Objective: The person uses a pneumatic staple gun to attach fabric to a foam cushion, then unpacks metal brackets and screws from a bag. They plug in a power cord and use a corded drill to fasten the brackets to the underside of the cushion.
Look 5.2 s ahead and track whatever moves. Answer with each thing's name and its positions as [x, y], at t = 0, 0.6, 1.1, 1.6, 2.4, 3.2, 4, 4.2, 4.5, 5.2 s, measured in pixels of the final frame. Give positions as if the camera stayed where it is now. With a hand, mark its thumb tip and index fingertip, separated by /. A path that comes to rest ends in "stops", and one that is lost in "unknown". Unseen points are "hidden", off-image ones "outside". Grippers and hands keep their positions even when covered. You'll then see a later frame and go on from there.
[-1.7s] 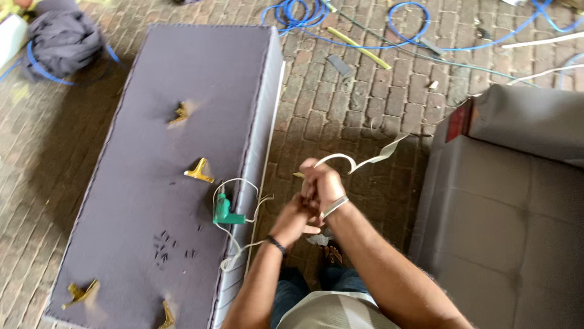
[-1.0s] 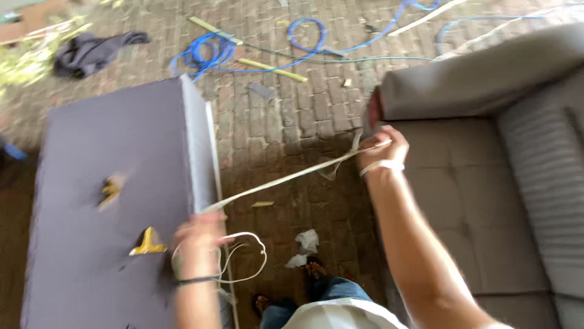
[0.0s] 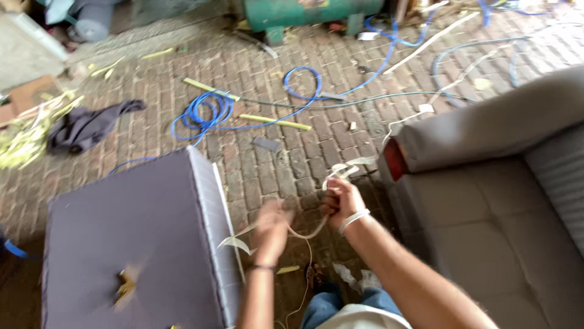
white power cord: [308, 235] [322, 164] [318, 81] [314, 70] [276, 92] [197, 41] outside outside [20, 13] outside
left hand: [280, 219]/[281, 217] [253, 161]/[237, 161] [249, 104]/[229, 105] [222, 107]/[199, 111] [259, 100]/[266, 104] [196, 43]/[194, 45] [109, 22]/[114, 26] [48, 43]/[54, 42] outside/[5, 51] outside
right hand: [336, 175]/[343, 184] [357, 97]/[360, 102] [397, 43]/[401, 49] [380, 41]/[384, 46] [277, 69]/[282, 72] [186, 15]/[194, 16] [85, 2]/[87, 2] outside outside outside

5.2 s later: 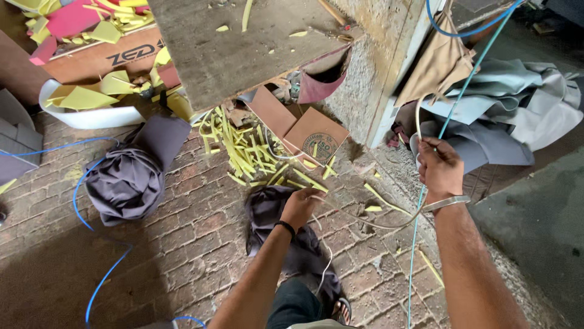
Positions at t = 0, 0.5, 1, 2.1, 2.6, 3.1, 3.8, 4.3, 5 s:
white power cord: [388, 227] [380, 83] outside hidden hidden outside outside outside outside
left hand: [319, 199]/[322, 195] [346, 32]/[348, 25] outside unknown
right hand: [420, 144]/[418, 142] [388, 12]/[390, 11] outside unknown

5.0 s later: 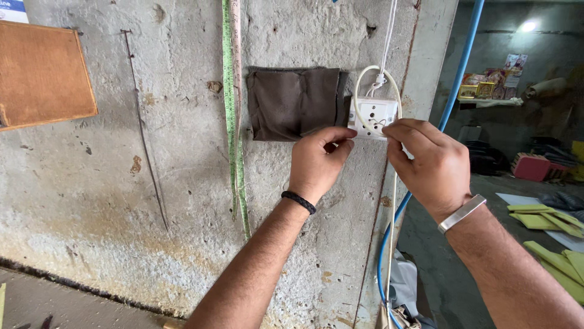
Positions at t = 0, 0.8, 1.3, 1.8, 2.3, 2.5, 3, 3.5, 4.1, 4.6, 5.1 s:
white power cord: [394, 196] [400, 221] [394, 220] [397, 160] [391, 234] [394, 241] [396, 171] hidden hidden hidden hidden
left hand: [350, 143]/[352, 134] [362, 161]/[362, 146] [352, 148]/[357, 133] [358, 145]/[366, 130] [354, 143]/[361, 131] [355, 145]/[359, 135] [353, 148]/[362, 129] [326, 254]/[327, 245] outside unknown
right hand: [391, 140]/[389, 129] [386, 162]/[368, 150] [382, 153]/[378, 138] [400, 180]/[401, 171] [371, 168]/[375, 127] [371, 174]/[376, 131] [380, 209]/[384, 181] [393, 299]/[395, 275] outside unknown

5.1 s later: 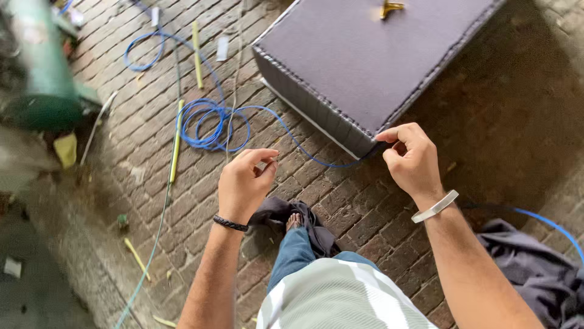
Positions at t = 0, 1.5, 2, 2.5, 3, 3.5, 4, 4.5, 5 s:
left hand: [275, 165]/[275, 154] outside outside outside outside outside outside outside outside
right hand: [392, 148]/[382, 138] outside outside outside outside outside outside outside outside

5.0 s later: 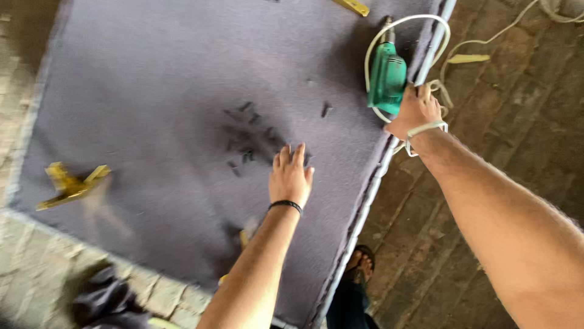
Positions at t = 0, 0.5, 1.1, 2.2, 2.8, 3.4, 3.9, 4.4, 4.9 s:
green corded drill: [388, 78] [534, 212] outside outside outside outside outside outside outside
gold metal bracket: [243, 241] [243, 241] [243, 241] [243, 241] [243, 241] [243, 241] [251, 263] [299, 299] outside
small black screw: [276, 230] [276, 230] [258, 258] hidden hidden outside outside outside hidden
left hand: [310, 171]/[300, 150] [321, 224]/[313, 212] [302, 207]/[293, 194] [246, 273]/[252, 271] [208, 303]/[217, 303] [241, 314]/[253, 306] [256, 289]/[253, 283] [277, 318]/[281, 284] [289, 323]/[297, 309]
right hand: [390, 129]/[414, 87] [497, 237]/[487, 221] outside outside outside outside outside outside outside

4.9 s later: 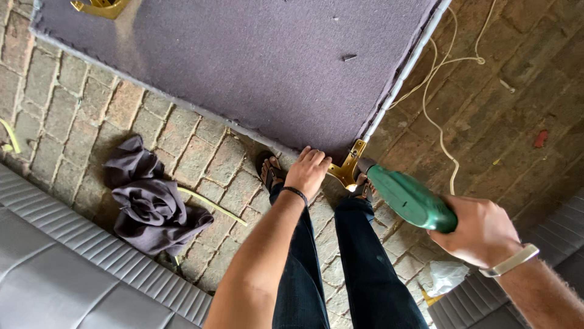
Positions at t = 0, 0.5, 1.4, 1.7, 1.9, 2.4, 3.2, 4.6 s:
green corded drill: [408, 196] [390, 197] [377, 194] [377, 193] [379, 190] [372, 191] [405, 143] [401, 200]
small black screw: [349, 57] [349, 57] [349, 57] [349, 57] [349, 57] [349, 57] [351, 61] [358, 155]
left hand: [320, 168]/[327, 157] [320, 169]/[326, 157] [321, 166]/[326, 159] [322, 168]/[326, 159] [322, 168]/[325, 158] [319, 171]/[323, 159] [352, 66]/[349, 65] [353, 149]/[357, 149]
right hand: [432, 232]/[442, 216] [417, 224]/[423, 209] [414, 217]/[413, 201] [415, 215]/[417, 197] [417, 215]/[415, 196] [411, 206]/[408, 194] [421, 180]/[429, 161] [418, 237]/[421, 217]

